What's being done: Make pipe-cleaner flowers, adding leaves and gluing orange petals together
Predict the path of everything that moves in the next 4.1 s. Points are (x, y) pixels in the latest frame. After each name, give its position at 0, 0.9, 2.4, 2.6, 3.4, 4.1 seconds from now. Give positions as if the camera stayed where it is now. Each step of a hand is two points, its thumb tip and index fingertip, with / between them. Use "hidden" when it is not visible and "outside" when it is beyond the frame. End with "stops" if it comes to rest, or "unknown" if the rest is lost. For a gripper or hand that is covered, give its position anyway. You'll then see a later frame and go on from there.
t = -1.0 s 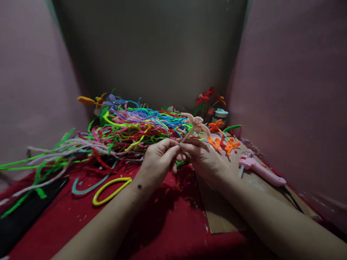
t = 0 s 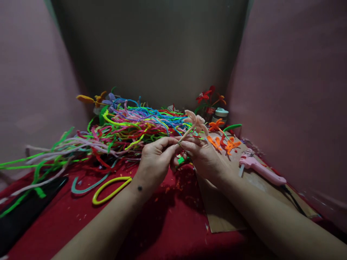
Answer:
pale pink pipe-cleaner flower: (192, 127) (191, 125) (195, 127) (195, 125) (219, 111) (201, 120)
green pipe-cleaner leaf: (181, 160) (181, 160) (181, 160) (181, 160) (192, 148) (177, 115)
left hand: (181, 146)/(183, 146) (181, 145)/(183, 149) (182, 147)/(179, 156) (180, 143)/(181, 151) (183, 156)/(180, 162) (176, 138)/(173, 143)

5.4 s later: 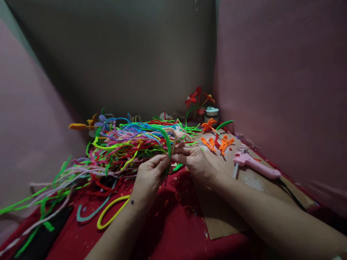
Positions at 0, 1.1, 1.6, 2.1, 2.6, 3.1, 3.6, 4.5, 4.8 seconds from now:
green pipe-cleaner leaf: (165, 136) (170, 137) (171, 137) (170, 137) (168, 134) (169, 136) (172, 137) (180, 149) (181, 140)
left hand: (172, 157)/(172, 164) (169, 163)/(172, 157) (168, 163)/(174, 157) (169, 164)/(175, 162) (170, 163)/(175, 161) (173, 164)/(171, 175) (171, 162)/(172, 163) (171, 167)/(174, 169) (171, 160)/(172, 165)
right hand: (170, 158)/(165, 155) (167, 158)/(169, 163) (167, 157)/(170, 164) (167, 159)/(167, 160) (167, 162)/(165, 162) (172, 162)/(172, 160) (170, 156)/(170, 157) (169, 167)/(164, 156) (169, 158)/(166, 153)

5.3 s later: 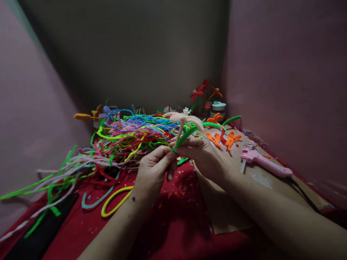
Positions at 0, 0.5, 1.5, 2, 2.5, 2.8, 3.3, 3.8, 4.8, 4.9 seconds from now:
pale pink pipe-cleaner flower: (182, 123) (185, 124) (193, 127) (190, 130) (185, 127) (186, 126) (186, 125) (185, 127) (181, 123) (189, 123)
green pipe-cleaner leaf: (187, 134) (196, 132) (185, 128) (181, 129) (178, 127) (181, 128) (187, 135) (189, 134) (187, 127) (184, 125)
left hand: (177, 153)/(175, 162) (178, 157)/(174, 168) (178, 157)/(172, 169) (180, 156)/(182, 166) (175, 152)/(176, 159) (176, 154)/(174, 161) (179, 158)/(181, 169) (174, 153)/(176, 161) (177, 158)/(178, 168) (178, 155)/(179, 165)
right hand: (174, 149)/(171, 152) (179, 156)/(175, 150) (178, 154)/(176, 151) (178, 155)/(173, 149) (174, 153)/(170, 148) (177, 150)/(173, 145) (178, 154)/(172, 151) (173, 152)/(172, 155) (177, 155)/(172, 151) (177, 152)/(174, 148)

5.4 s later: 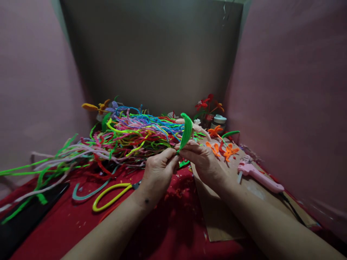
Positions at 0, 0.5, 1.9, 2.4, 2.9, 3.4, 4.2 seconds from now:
green pipe-cleaner leaf: (187, 129) (183, 126) (192, 133) (195, 134) (196, 135) (199, 135) (187, 126)
left hand: (180, 156)/(180, 166) (185, 156)/(183, 167) (186, 161)/(185, 158) (182, 153)/(181, 163) (183, 153)/(184, 162) (181, 156)/(181, 164) (183, 156)/(183, 167)
right hand: (180, 153)/(178, 151) (181, 153)/(180, 149) (184, 150)/(181, 144) (182, 152)/(177, 147) stops

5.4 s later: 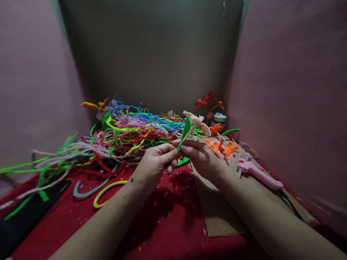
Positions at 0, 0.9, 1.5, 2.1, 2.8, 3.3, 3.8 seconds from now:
green pipe-cleaner leaf: (187, 128) (190, 133) (190, 133) (192, 132) (195, 132) (196, 134) (193, 126)
left hand: (180, 151)/(176, 160) (178, 156)/(180, 153) (181, 151)/(180, 160) (181, 151)/(175, 161) (180, 149)/(182, 155) (175, 157)/(175, 161) (182, 151)/(180, 161)
right hand: (180, 148)/(172, 143) (181, 146)/(175, 144) (179, 147)/(171, 144) (180, 147)/(172, 144) (182, 144)/(176, 147) (178, 148)/(178, 159) (180, 148)/(172, 149)

